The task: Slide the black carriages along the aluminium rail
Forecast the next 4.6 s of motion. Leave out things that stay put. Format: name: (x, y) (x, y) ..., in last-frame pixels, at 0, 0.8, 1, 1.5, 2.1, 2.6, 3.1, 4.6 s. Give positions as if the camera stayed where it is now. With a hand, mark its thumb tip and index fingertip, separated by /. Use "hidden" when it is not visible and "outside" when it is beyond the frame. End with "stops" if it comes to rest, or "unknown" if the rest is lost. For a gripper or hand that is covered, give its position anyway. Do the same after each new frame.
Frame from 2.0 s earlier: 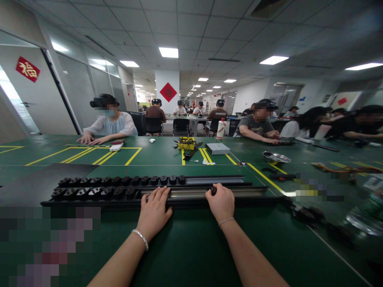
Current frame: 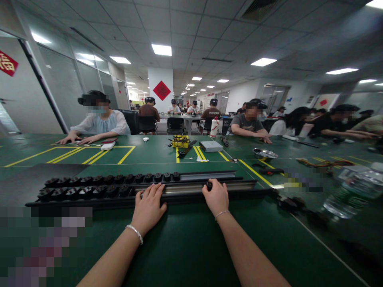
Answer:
left hand: (163, 202)/(165, 186) (162, 201)/(164, 186) (162, 201)/(164, 186) (161, 201)/(163, 187) (166, 201)/(164, 184) (174, 200)/(168, 182) stops

